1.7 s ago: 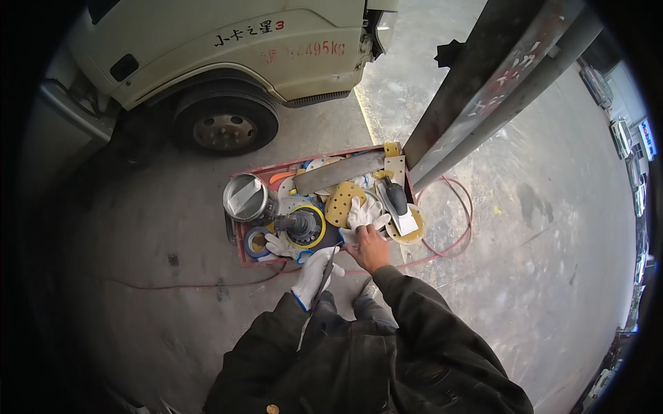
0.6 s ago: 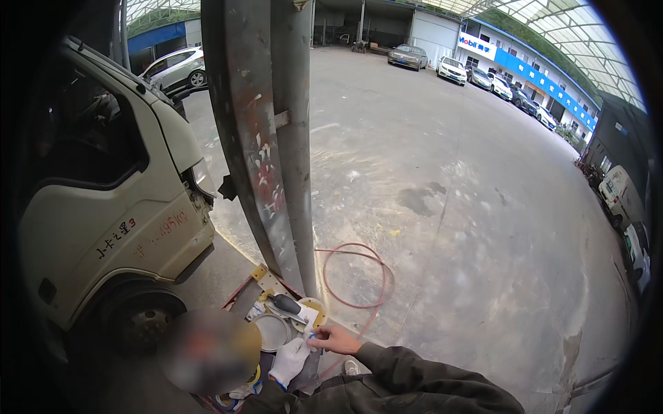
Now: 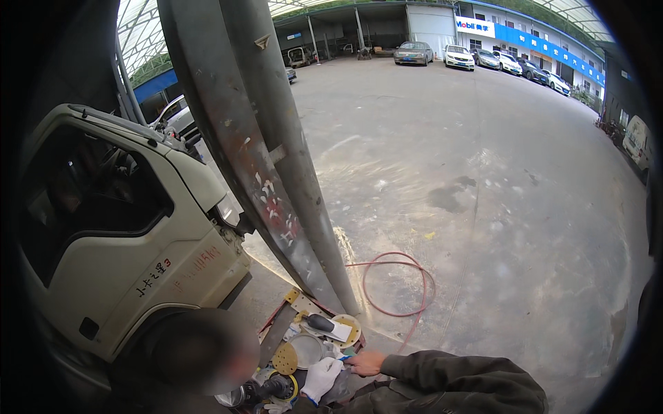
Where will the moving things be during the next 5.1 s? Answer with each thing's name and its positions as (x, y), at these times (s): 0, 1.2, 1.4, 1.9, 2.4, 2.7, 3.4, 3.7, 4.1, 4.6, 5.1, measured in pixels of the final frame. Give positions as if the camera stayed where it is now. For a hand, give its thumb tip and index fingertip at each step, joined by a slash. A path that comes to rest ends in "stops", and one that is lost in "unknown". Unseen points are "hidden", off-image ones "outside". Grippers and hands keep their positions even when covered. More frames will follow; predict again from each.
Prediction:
wide metal putty mixing plate: (340, 388) (377, 374) (377, 386) outside outside outside outside outside outside outside outside
silver-white hardener tube: (226, 389) (226, 389) (226, 389) (226, 389) (226, 389) (226, 389) (226, 389) (226, 389) (226, 389) (229, 389) (275, 350)
left hand: (339, 361)/(339, 366) (369, 347)/(361, 353) (362, 358)/(358, 365) (344, 393)/(344, 399) outside outside outside outside outside outside outside
right hand: (349, 369)/(340, 364) (335, 311)/(322, 307) (325, 317)/(308, 308) (288, 343)/(279, 339) (259, 397)/(256, 405) outside outside outside outside (237, 385)/(241, 391) (283, 343)/(283, 349)

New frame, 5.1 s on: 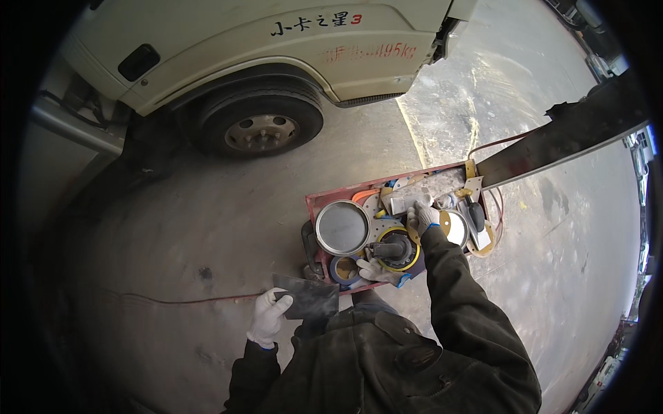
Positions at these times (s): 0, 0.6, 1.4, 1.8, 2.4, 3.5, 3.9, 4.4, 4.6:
wide metal putty mixing plate: (309, 299) (310, 287) (312, 292) (337, 305) hidden hidden hidden (325, 277) (328, 260)
metal putty scraper blade: hidden hidden hidden (332, 273) (355, 222) (331, 226) (338, 227) (375, 208) (388, 215)
round metal can lid: (343, 227) (341, 228) (404, 201) (398, 198) stops
left hand: (288, 297)/(292, 295) (292, 285)/(295, 284) (294, 293)/(297, 290) (320, 297)/(323, 294) (330, 282)/(326, 278) (329, 280)/(322, 281) (330, 278)/(323, 279) (310, 270)/(315, 263) (299, 241)/(311, 245)
right hand: (416, 199)/(411, 204) (364, 219)/(370, 214) (419, 208)/(423, 214) (384, 242)/(374, 238) (361, 216)/(361, 215) (334, 230)/(333, 226) (345, 234)/(340, 229) (383, 213)/(371, 202) (394, 225)/(387, 210)

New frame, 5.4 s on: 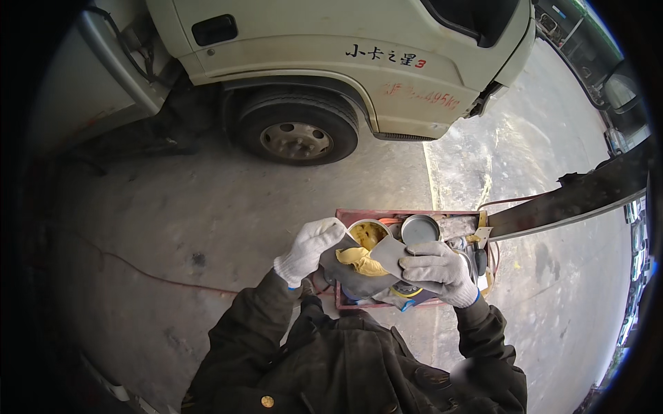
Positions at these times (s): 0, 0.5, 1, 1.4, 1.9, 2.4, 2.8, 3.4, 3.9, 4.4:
wide metal putty mixing plate: (357, 269) (371, 259) (338, 257) (286, 287) (291, 288) (327, 274) (374, 262) (366, 265) (381, 244) (409, 277)
metal putty scraper blade: (392, 256) (404, 244) (407, 255) (362, 244) (361, 253) (406, 228) (394, 252) (410, 244) (419, 224) (427, 243)
left hand: (340, 226)/(349, 240) (345, 226)/(349, 235) (301, 223)/(313, 239) (257, 261)/(271, 274) (260, 265)/(271, 276) (298, 247)/(306, 258) (346, 218)/(357, 231) (330, 212)/(346, 229) (335, 206)/(345, 214) (395, 221)/(395, 241)
right hand: (412, 288)/(407, 276) (416, 262)/(409, 245) (420, 252)/(413, 249) (364, 246)/(369, 245) (362, 260)/(363, 255) (415, 231)/(406, 222) (424, 286)/(419, 269) (436, 276)/(433, 268) (434, 247)/(422, 228) (396, 266)/(388, 250)

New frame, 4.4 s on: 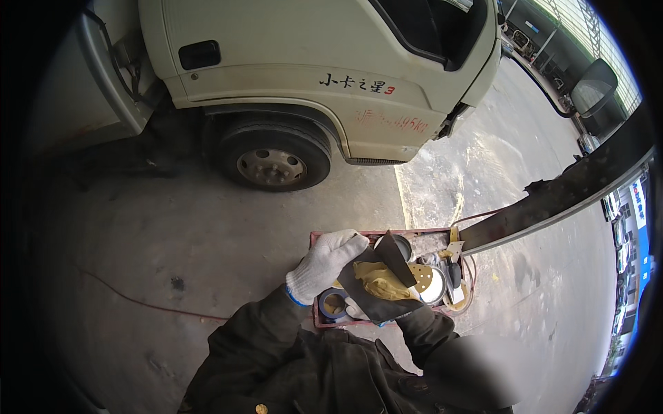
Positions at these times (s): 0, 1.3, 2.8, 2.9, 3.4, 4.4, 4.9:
wide metal putty mixing plate: (379, 289) (284, 296) (345, 287) (343, 283) (334, 257) stops
metal putty scraper blade: (395, 258) (260, 270) (339, 257) (342, 255) (358, 262) stops
round metal can lid: (398, 247) (392, 255) (339, 270) stops
left hand: (363, 237)/(364, 256) (248, 284)/(261, 288) (318, 268)/(326, 272) (317, 267)/(325, 270) (307, 249)/(309, 249) (295, 242)/(288, 231) (399, 270)/(391, 283)
right hand: (368, 281)/(359, 267) (403, 265)/(405, 275) (358, 278)/(353, 276) (360, 276)/(355, 274) (360, 269)/(373, 264) (406, 249)/(401, 255) (403, 278)/(393, 280)

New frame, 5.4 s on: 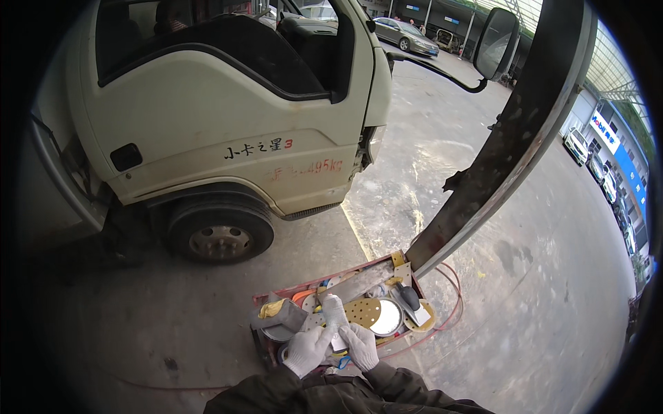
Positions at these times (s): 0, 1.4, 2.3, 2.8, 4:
silver-white hardener tube: (335, 319) (312, 333) stops
left hand: (329, 331)/(324, 343) (304, 333)/(301, 337) (308, 332)/(302, 335) stops
right hand: (342, 329)/(335, 333) (307, 330)/(311, 325) (301, 321)/(301, 315) (300, 319)/(300, 314) (299, 318)/(305, 319)

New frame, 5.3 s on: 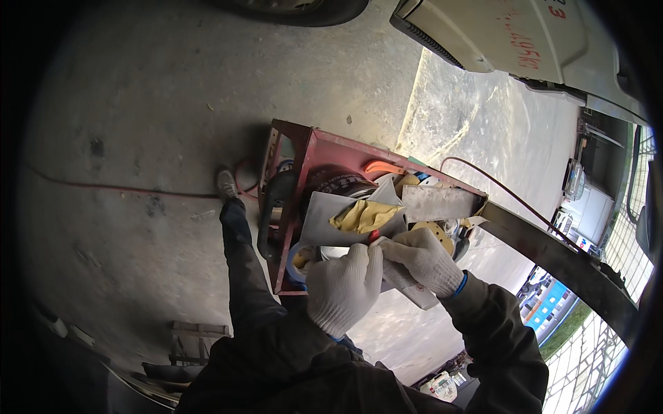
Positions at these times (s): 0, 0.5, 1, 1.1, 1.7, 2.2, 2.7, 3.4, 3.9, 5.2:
silver-white hardener tube: (402, 278) (397, 285) (413, 312) (411, 311) (418, 314) (406, 289) (398, 263) (401, 267) (401, 269) (410, 284)
left hand: (376, 253)/(363, 266) (392, 309)/(373, 318) (399, 340)/(384, 339) (396, 342)/(380, 342) (405, 350)/(386, 347) (395, 282)/(392, 265) (384, 257)/(376, 249) (385, 259)/(383, 239) (385, 261)/(381, 243) (406, 295)/(398, 290)
right hand: (381, 249)/(385, 262) (407, 296)/(396, 280) (401, 319)/(395, 300) (402, 318)/(395, 300) (413, 314)/(405, 305) (411, 280)/(411, 261) (395, 245)/(401, 239) (389, 241)/(400, 241) (390, 239)/(405, 244) (411, 295)/(406, 276)

